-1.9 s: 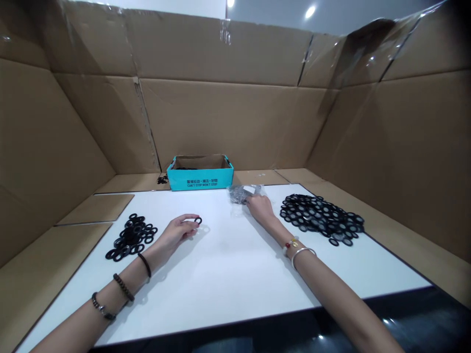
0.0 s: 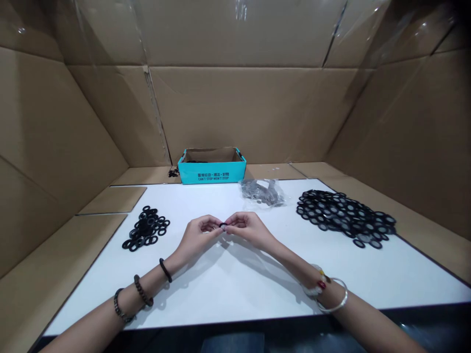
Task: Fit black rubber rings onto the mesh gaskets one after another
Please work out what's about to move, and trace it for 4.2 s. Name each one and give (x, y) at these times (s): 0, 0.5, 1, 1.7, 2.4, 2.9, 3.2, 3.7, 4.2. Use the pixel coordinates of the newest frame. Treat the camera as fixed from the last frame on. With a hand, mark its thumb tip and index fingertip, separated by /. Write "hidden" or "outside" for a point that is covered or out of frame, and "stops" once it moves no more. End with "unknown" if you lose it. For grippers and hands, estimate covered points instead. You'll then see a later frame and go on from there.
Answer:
left hand: (225, 229)/(222, 227) (225, 229)/(223, 233) (226, 231)/(224, 233) (219, 229)/(220, 231) (226, 229)/(224, 233) (225, 230)/(225, 234) (224, 233)/(223, 239) stops
right hand: (222, 228)/(225, 227) (222, 226)/(227, 229) (222, 226)/(226, 231) (225, 229)/(225, 234) (227, 233)/(233, 234) (224, 227)/(231, 236) (227, 229)/(230, 237) stops

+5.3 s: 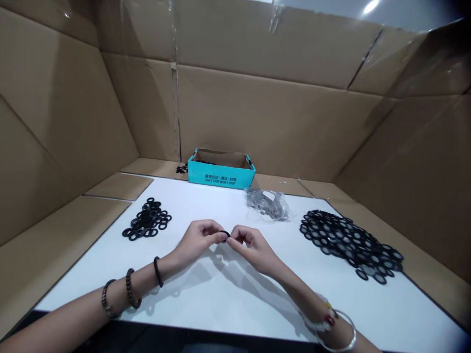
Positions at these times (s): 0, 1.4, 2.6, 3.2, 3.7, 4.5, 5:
black rubber ring: (225, 235) (225, 240) (226, 240) (226, 241) (225, 242) (339, 223) hidden
round mesh gasket: (225, 236) (225, 240) (226, 240) (226, 241) (225, 242) (339, 223) hidden
left hand: (227, 235)/(224, 237) (229, 239)/(226, 245) (228, 238)/(228, 242) (228, 242)/(229, 244) (230, 243)/(227, 248) (165, 202)/(153, 203) (157, 196)/(149, 197)
right hand: (229, 239)/(236, 247) (227, 244)/(225, 234) (226, 243)/(225, 236) (228, 250)/(221, 231) (227, 248)/(224, 239) (333, 225)/(337, 225) (322, 222)/(318, 221)

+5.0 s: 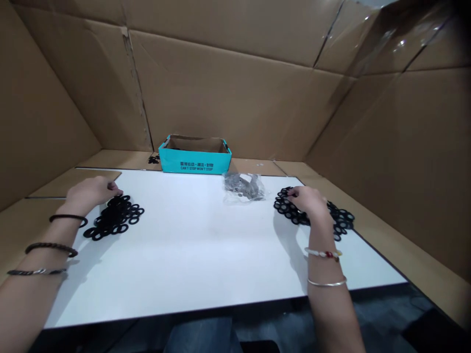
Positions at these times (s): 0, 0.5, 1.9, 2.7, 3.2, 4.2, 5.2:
black rubber ring: (119, 193) (164, 196) (195, 218) (198, 223) stops
left hand: (123, 190)/(115, 193) (170, 190)/(163, 200) (197, 217)/(194, 222) (200, 222)/(195, 226) (200, 224)/(198, 227) (200, 223)/(195, 224) (197, 224)/(196, 223)
right hand: (291, 198)/(288, 197) (245, 193)/(244, 195) (199, 220)/(203, 218) (194, 224)/(201, 224) stops

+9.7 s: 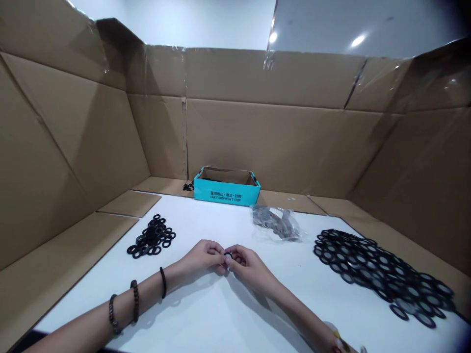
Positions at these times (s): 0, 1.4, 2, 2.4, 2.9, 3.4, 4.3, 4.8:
left hand: (231, 262)/(227, 261) (235, 259)/(228, 258) (235, 257)/(230, 259) (233, 258)/(230, 260) (225, 252)/(224, 252) (225, 250)/(225, 253) stops
right hand: (226, 259)/(223, 255) (232, 257)/(229, 262) stops

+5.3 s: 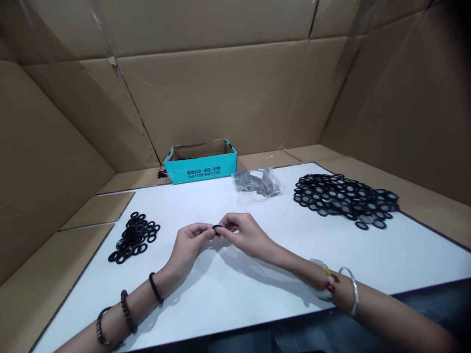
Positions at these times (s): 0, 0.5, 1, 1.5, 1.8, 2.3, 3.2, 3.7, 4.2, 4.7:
right hand: (218, 229)/(218, 234) (217, 231)/(221, 238) (218, 235)/(221, 241) (223, 220)/(221, 231) (218, 233)/(222, 239) (217, 234)/(223, 241) (217, 241)/(208, 229) (212, 241)/(212, 223) (217, 236)/(205, 224) (214, 238)/(212, 229)

